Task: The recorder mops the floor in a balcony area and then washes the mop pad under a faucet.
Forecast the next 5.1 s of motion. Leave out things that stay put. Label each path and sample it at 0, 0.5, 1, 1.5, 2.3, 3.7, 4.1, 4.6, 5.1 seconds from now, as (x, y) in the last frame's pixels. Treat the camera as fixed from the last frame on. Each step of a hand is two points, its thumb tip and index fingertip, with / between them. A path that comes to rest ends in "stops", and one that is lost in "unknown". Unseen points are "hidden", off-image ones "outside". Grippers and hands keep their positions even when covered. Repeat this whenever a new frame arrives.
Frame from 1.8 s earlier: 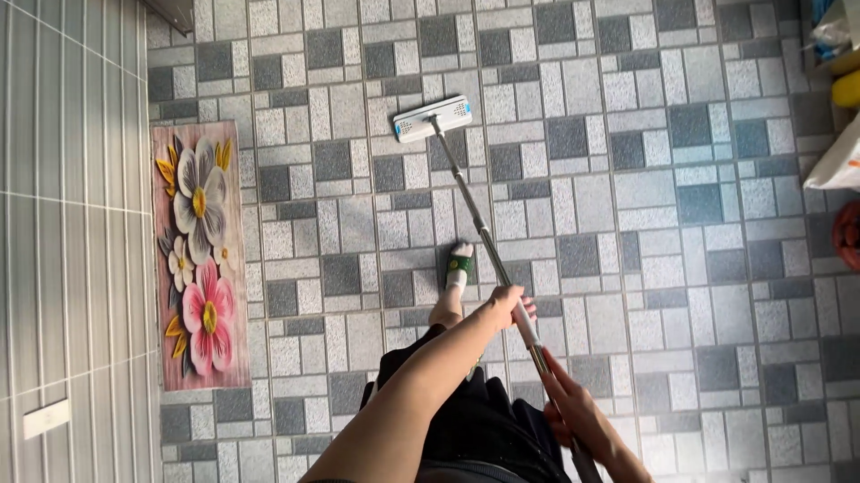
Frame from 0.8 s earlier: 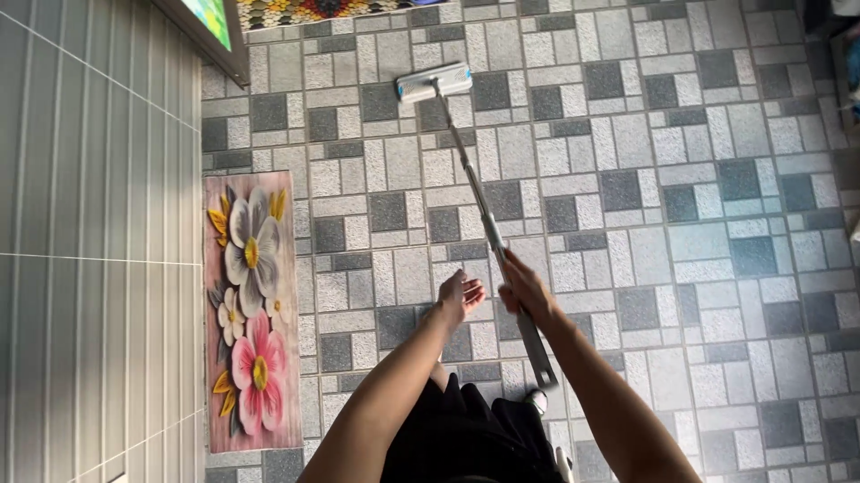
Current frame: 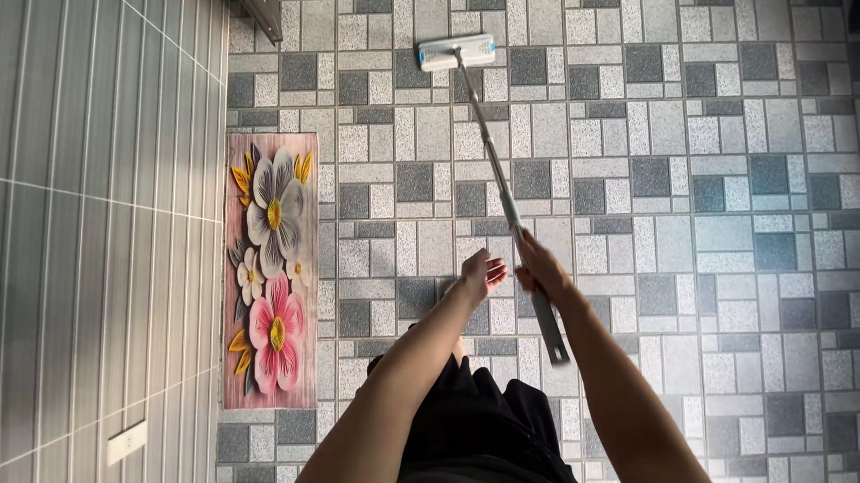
flat mop with metal pole: (494, 164) (486, 302) (468, 308) (429, 176) (425, 201) (398, 173) (401, 126) (411, 230) (406, 348)
left hand: (487, 251)/(495, 256) (524, 363)/(528, 372) (507, 362)/(510, 372) (418, 263)/(431, 271) (448, 256)/(460, 265) (403, 248)/(408, 246) (397, 259)/(410, 258) (429, 290)/(434, 295) (433, 371)/(438, 375)
right hand: (520, 239)/(520, 227) outside/(553, 467) outside/(524, 471) (448, 240)/(447, 225) (447, 276)/(452, 260) (416, 221)/(412, 215) (425, 172)/(432, 171) (443, 294)/(441, 281) (434, 430)/(433, 403)

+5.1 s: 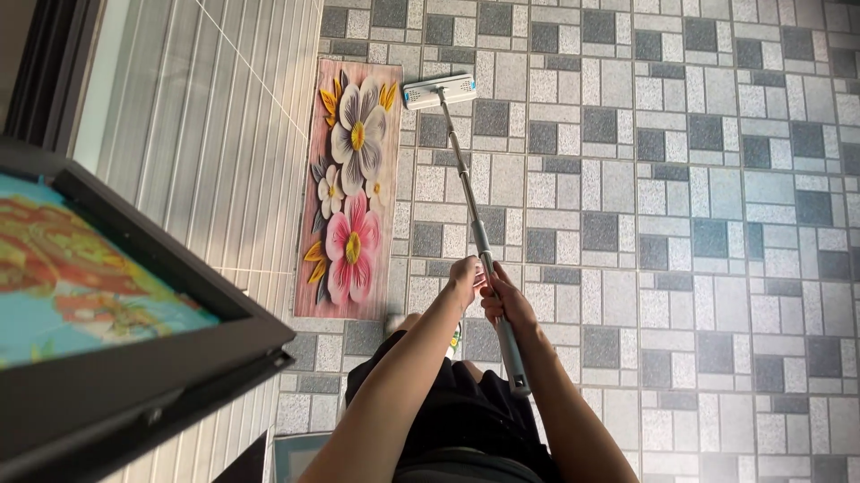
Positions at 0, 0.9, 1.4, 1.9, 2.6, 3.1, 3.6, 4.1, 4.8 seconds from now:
flat mop with metal pole: (472, 204) (467, 324) (469, 378) (465, 334) (465, 215) (481, 333) (479, 470) (476, 419) (495, 285)
left hand: (477, 256)/(480, 261) (501, 378)/(488, 371) (505, 457)/(490, 445) (468, 365)/(469, 369) (433, 330)/(436, 328) (498, 390)/(496, 394) outside (501, 442)/(491, 447) (452, 367)/(457, 367)
right hand: (493, 275)/(489, 258) (504, 478)/(498, 446) outside (492, 478)/(488, 446) (478, 274)/(477, 268) (513, 453)/(507, 427) outside outside (511, 342)/(513, 345)

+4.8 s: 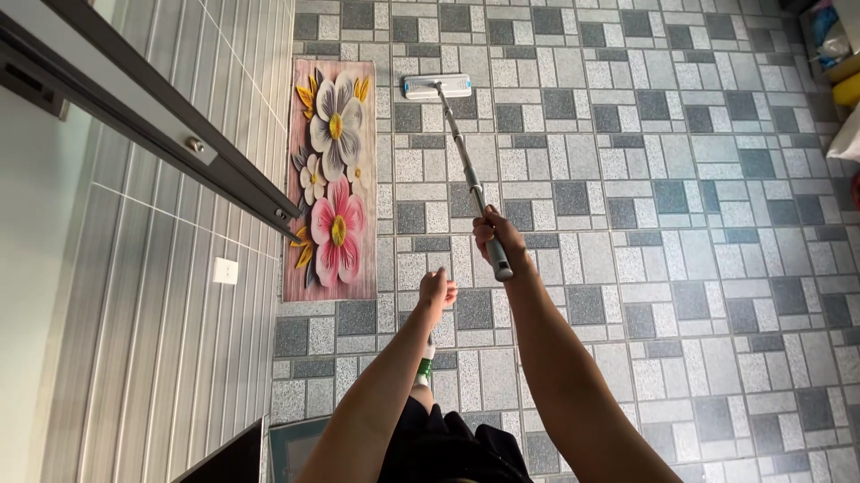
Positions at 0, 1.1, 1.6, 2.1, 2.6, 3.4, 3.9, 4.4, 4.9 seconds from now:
flat mop with metal pole: (465, 158) (523, 333) (517, 285) (539, 160) (555, 165) (593, 340) (585, 308) (621, 171) (652, 195)
left hand: (444, 266)/(449, 270) (565, 415)/(533, 396) (542, 315)/(530, 324) (496, 254)/(501, 264) (530, 248)/(533, 256) (633, 429)/(623, 430) (598, 341)/(592, 349) (556, 277)/(561, 288) (591, 280)/(589, 286)
right hand: (487, 208)/(488, 210) outside (571, 422)/(557, 394) (562, 213)/(559, 226) (583, 224)/(583, 224) outside (666, 465)/(645, 431) (633, 218)/(632, 225) (679, 250)/(679, 252)

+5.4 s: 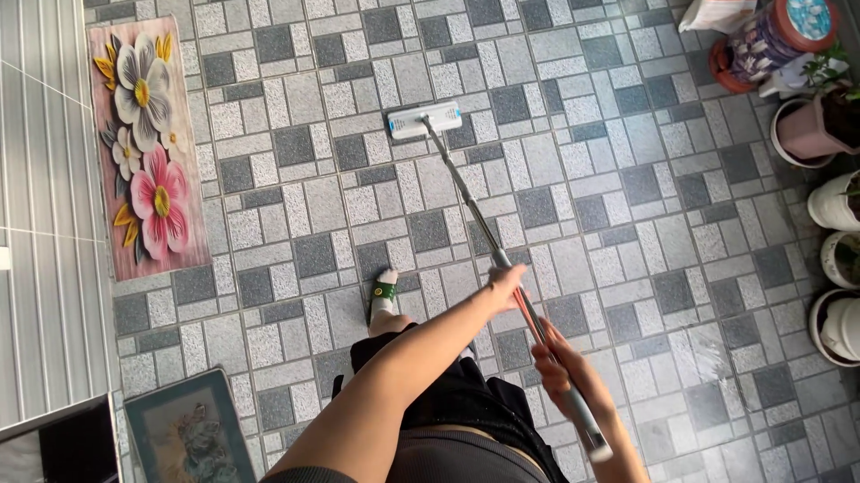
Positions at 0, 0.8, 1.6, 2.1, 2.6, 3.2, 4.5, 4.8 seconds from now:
flat mop with metal pole: (478, 217) (455, 179) (488, 70) (555, 162) (584, 233) (583, 182) (653, 268) (677, 301)
left hand: (525, 270)/(521, 279) (472, 211)/(480, 231) (461, 188)/(469, 196) (546, 211)/(554, 225) (630, 321)/(595, 309) (562, 172)/(545, 179) (702, 366)/(692, 367) (705, 434)/(681, 416)
right hand: (555, 339)/(540, 320) (494, 268)/(485, 253) (518, 108)/(517, 111) (608, 237)/(594, 229) (692, 369)/(668, 346) (593, 186)/(582, 188) (757, 462)/(737, 435) outside

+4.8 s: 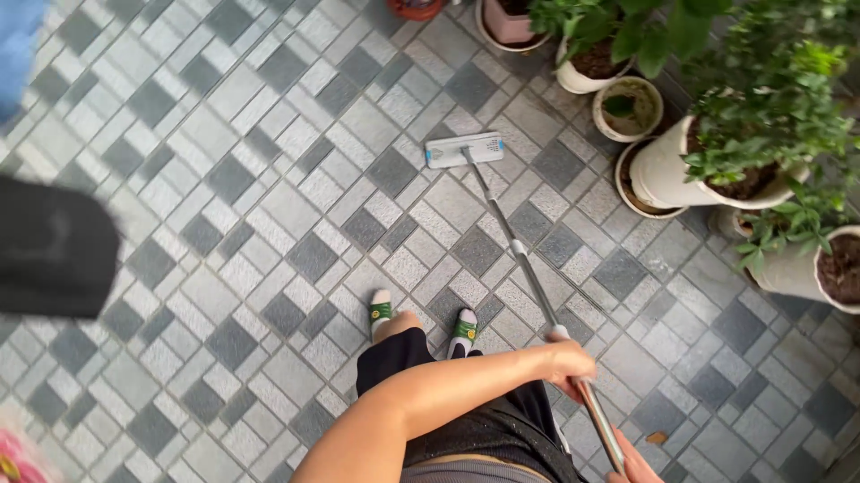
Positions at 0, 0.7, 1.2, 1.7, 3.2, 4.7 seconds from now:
flat mop with metal pole: (519, 251) (564, 268) (591, 270) (631, 343) (683, 388) (584, 408)
left hand: (593, 373)/(575, 360) (570, 346)/(541, 314) (581, 324)/(562, 297) (604, 411)/(586, 368) (620, 466)/(617, 423) (514, 452)/(510, 453)
right hand: (620, 457)/(601, 432) (589, 465)/(577, 434) (611, 402)/(599, 380) outside outside unknown

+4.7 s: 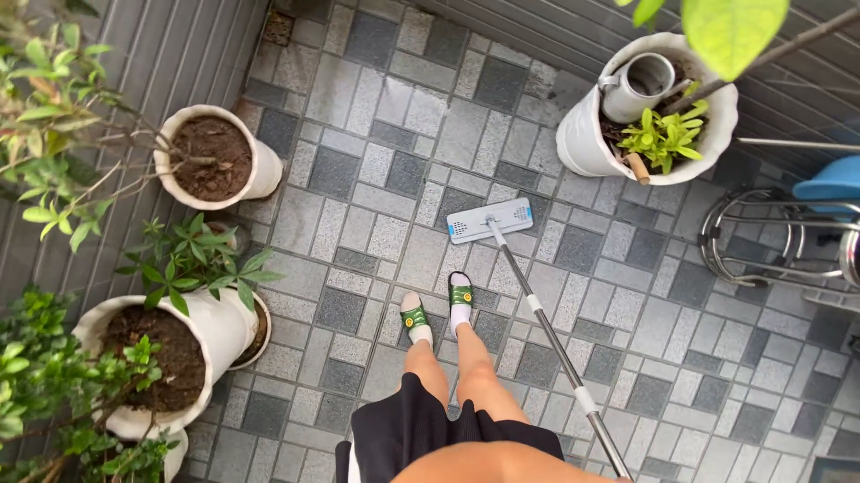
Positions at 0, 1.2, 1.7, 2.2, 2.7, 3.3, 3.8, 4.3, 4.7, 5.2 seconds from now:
flat mop with metal pole: (544, 322) (568, 258) (543, 146) (483, 47) outside (372, 48) (417, 71) (445, 26) outside outside
small orange-brown dry leaf: hidden (492, 103) outside outside outside outside outside outside outside outside
left hand: (612, 427)/(613, 434) (620, 318)/(621, 333) (580, 188)/(581, 200) (506, 112)/(502, 123) (433, 57)/(428, 72) (381, 137)/(398, 158) (419, 146)/(436, 167) (439, 116)/(441, 125) outside outside

